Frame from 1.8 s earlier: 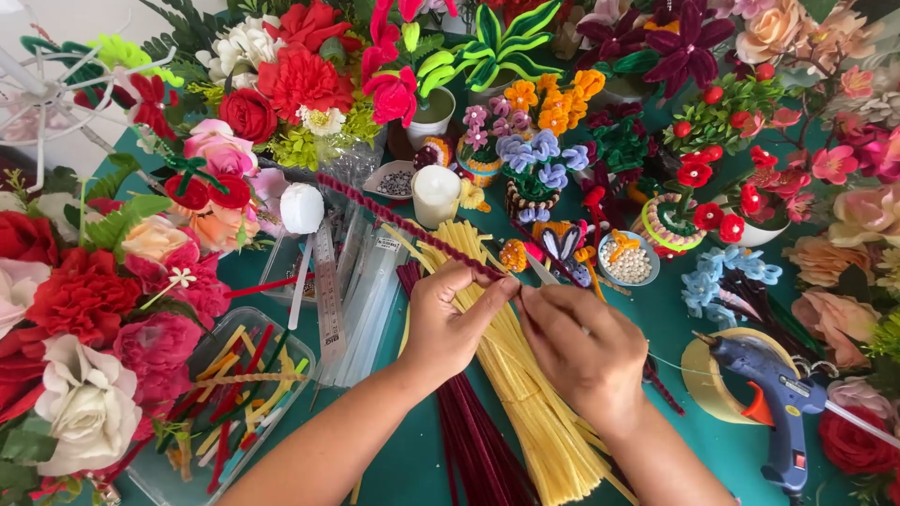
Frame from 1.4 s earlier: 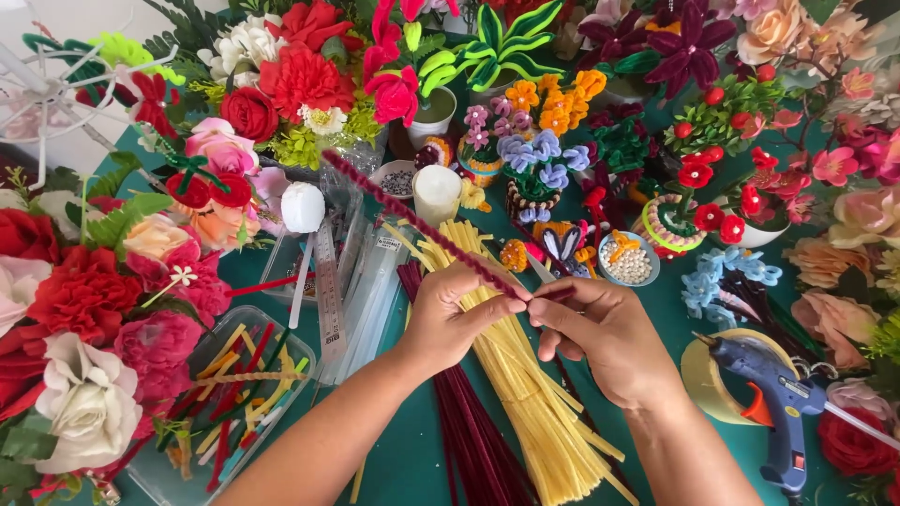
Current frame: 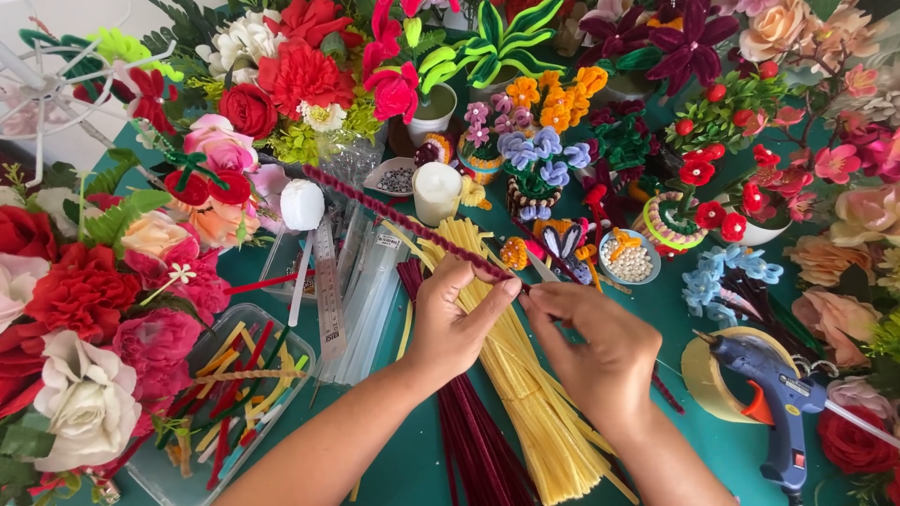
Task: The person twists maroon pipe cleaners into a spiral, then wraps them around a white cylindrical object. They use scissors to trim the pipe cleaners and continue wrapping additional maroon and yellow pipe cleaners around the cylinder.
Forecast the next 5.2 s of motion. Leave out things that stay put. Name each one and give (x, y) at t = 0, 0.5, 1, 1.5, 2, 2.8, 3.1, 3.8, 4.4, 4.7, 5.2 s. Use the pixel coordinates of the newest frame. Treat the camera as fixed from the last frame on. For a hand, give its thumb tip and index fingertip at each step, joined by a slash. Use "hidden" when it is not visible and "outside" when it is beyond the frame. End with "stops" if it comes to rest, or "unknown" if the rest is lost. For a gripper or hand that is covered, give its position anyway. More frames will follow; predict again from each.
twisted maroon pipe cleaner: (422, 233) (433, 220) (440, 202) (440, 216) (454, 208) (432, 216) (427, 231) (430, 206) (426, 207) (425, 211) (421, 201)
left hand: (516, 285)/(509, 288) (518, 286)/(519, 287) (523, 291)/(523, 294) (525, 294)/(531, 296) (525, 300)/(533, 299) (526, 295)/(523, 295) (517, 288)/(516, 290) stops
right hand: (529, 305)/(530, 301) (540, 303)/(532, 299) (519, 319)/(515, 308) (528, 304)/(514, 298) (538, 316)/(522, 346) (541, 303)/(535, 300) (528, 303)/(532, 296) (533, 296)/(531, 287) (533, 304)/(529, 295) stops

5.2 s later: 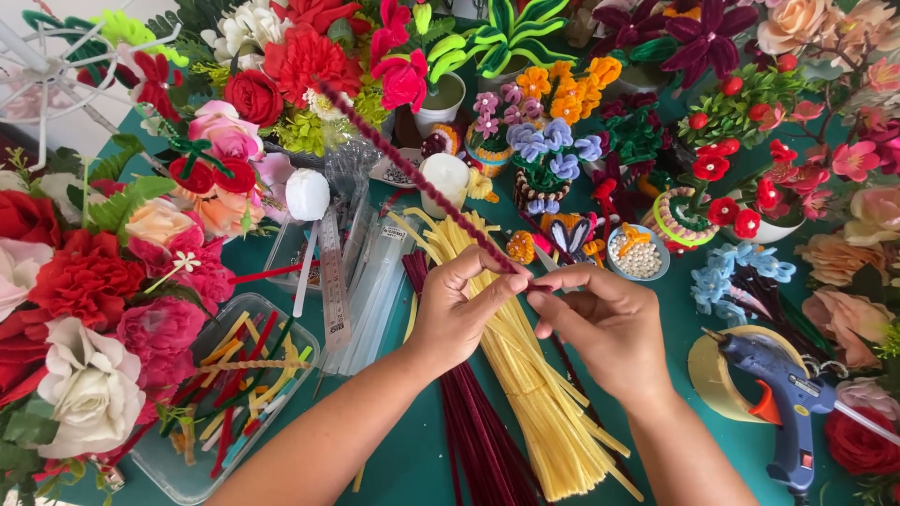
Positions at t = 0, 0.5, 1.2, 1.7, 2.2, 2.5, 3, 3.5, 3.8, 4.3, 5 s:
twisted maroon pipe cleaner: (429, 191) (440, 186) (419, 208) (419, 197) (442, 177) (442, 178) (433, 181) (427, 191) (411, 202) (415, 179) (425, 138)
left hand: (526, 280)/(526, 278) (531, 281)/(533, 271) (526, 274)/(524, 262) (520, 271)/(516, 264) (524, 274)/(523, 266) (529, 276)/(529, 265) (520, 275)/(526, 265) (521, 281)/(522, 273) (506, 269)/(505, 256) (518, 276)/(524, 265) (464, 200)/(494, 167)
right hand: (535, 299)/(538, 290) (537, 305)/(538, 292) (531, 288)/(537, 277) (532, 296)/(535, 285) (534, 295)/(526, 296) (531, 305)/(538, 298) (540, 291)/(521, 297) (534, 299)/(530, 295) (532, 294)/(530, 278) (531, 293)/(524, 282) (565, 303)/(556, 283)

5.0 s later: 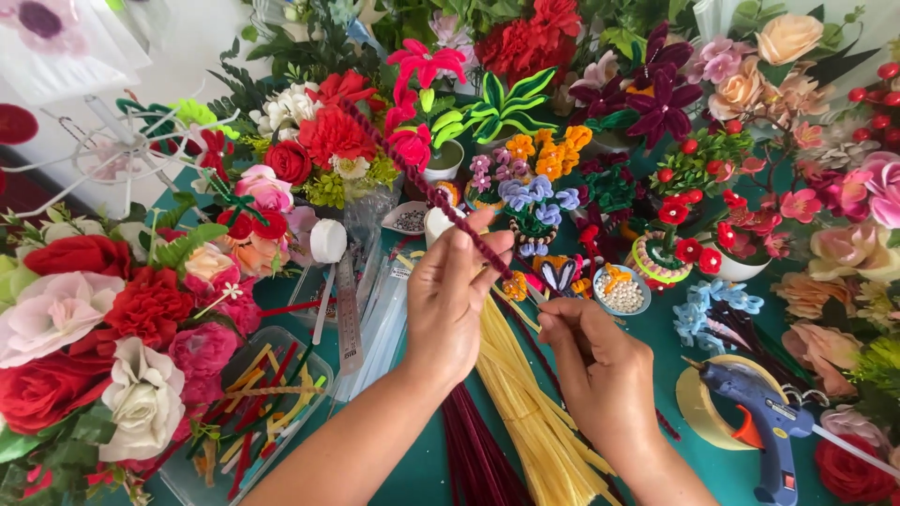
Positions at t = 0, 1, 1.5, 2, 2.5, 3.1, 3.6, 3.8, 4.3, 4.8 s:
twisted maroon pipe cleaner: (430, 194) (362, 235) (315, 257) (306, 254) (352, 239) (429, 140) (398, 132) (490, 154) (370, 137) (257, 125)
left hand: (461, 241)/(486, 216) (310, 204)/(341, 223) (254, 219)/(266, 242) (208, 219)/(235, 232) (203, 216)/(243, 156) (451, 199)/(480, 204) (428, 190)/(457, 194) (458, 190)/(505, 174) (406, 177)/(420, 179) (310, 165)/(335, 136)
right hand: (550, 328)/(542, 312) (532, 370)/(510, 360) (597, 409)/(568, 375) (558, 386)/(531, 358) (594, 375)/(573, 362) (552, 345)/(534, 350) (550, 348)/(532, 348) (570, 335)/(546, 330) (550, 349)/(532, 348) (611, 329)/(597, 338)

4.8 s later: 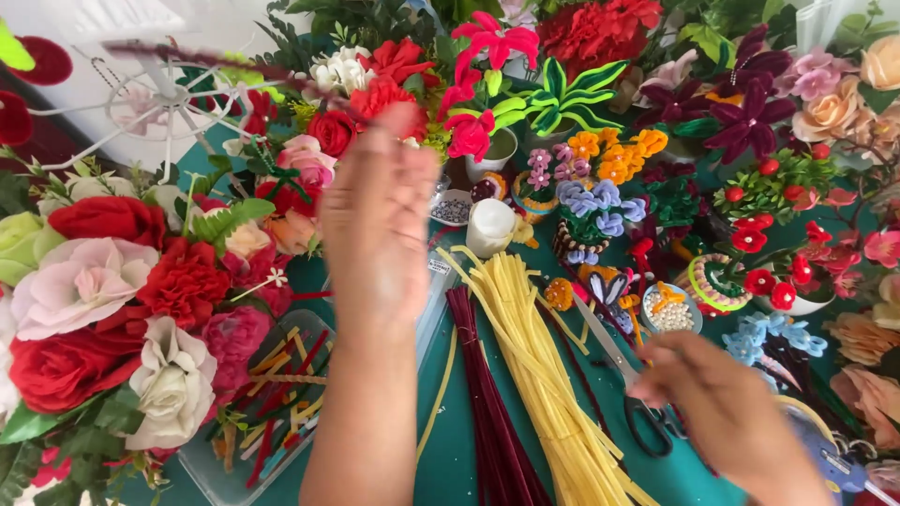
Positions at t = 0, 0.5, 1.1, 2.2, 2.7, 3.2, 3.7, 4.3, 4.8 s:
twisted maroon pipe cleaner: (323, 96) (780, 285) (662, 265) (654, 301) (673, 293) (660, 305) (639, 312) (704, 431) (664, 439)
left hand: (379, 150)/(406, 117) (577, 277)/(587, 259) (535, 233)/(546, 217) (428, 223)/(433, 232) (425, 204)/(430, 202) (421, 216)/(421, 227) (427, 203)/(427, 221) (512, 225)/(515, 190) (504, 217)/(504, 182)
right hand: (663, 355)/(642, 360) (639, 361)/(621, 324) (785, 320)/(788, 282) outside outside outside (886, 417)/(873, 418) (859, 476)/(853, 466) (793, 500)/(777, 481)

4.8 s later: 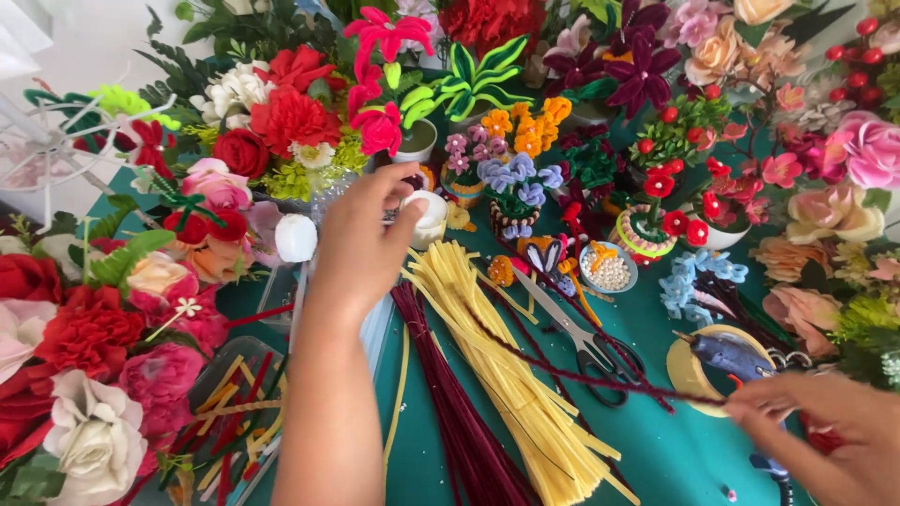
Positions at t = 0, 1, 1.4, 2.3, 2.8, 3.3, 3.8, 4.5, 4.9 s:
twisted maroon pipe cleaner: (619, 385) (502, 340) (597, 329) (562, 271) (578, 282) (586, 290) (606, 301) (591, 297) (594, 293)
white cylindrical cup: (425, 219) (422, 210) (419, 204) (529, 279) (520, 271) (524, 261) (562, 283) (554, 298) (546, 299)
left hand: (421, 200)/(417, 167) (441, 219)/(394, 180) (437, 212)/(389, 159) (513, 257)/(531, 220) (512, 254)/(519, 234) (535, 284)/(514, 245) (580, 320)/(550, 219) (542, 273)/(578, 256) (541, 271)/(575, 252)
right hand: (735, 415)/(720, 401) (485, 345)/(476, 321) (579, 283)/(563, 268) (527, 322)/(535, 247) (531, 311)/(556, 244) (544, 314)/(579, 235) (573, 268)/(572, 243) (564, 274)/(562, 261) (565, 278)/(562, 261)

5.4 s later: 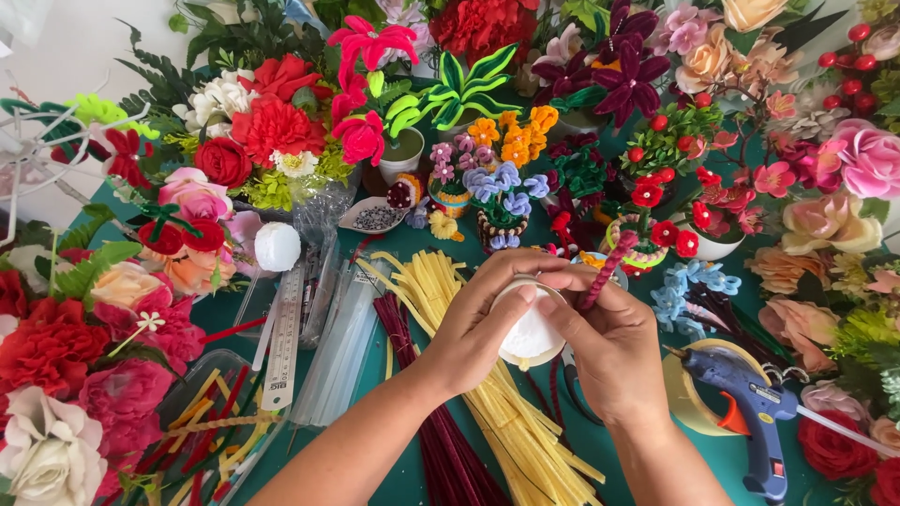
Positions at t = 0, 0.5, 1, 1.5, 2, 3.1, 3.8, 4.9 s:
twisted maroon pipe cleaner: (579, 312) (578, 313) (585, 314) (594, 312) (594, 301) (616, 298) (592, 287) (536, 332)
white cylindrical cup: (529, 322) (532, 324) (535, 323) (539, 319) (542, 318) (563, 327) (525, 267) (506, 265)
left hand: (530, 286)/(562, 265) (526, 291)/(567, 260) (526, 307)/(547, 240) (515, 307)/(525, 237) (521, 305)/(527, 241) (556, 363)/(576, 349) (526, 286)/(519, 255) (499, 254)/(496, 242)
right hand: (550, 301)/(547, 278) (553, 300)/(547, 277) (556, 303)/(553, 278) (565, 298)/(562, 273) (565, 305)/(549, 272) (584, 305)/(563, 274) (606, 304)/(600, 275) (546, 296)/(537, 264)

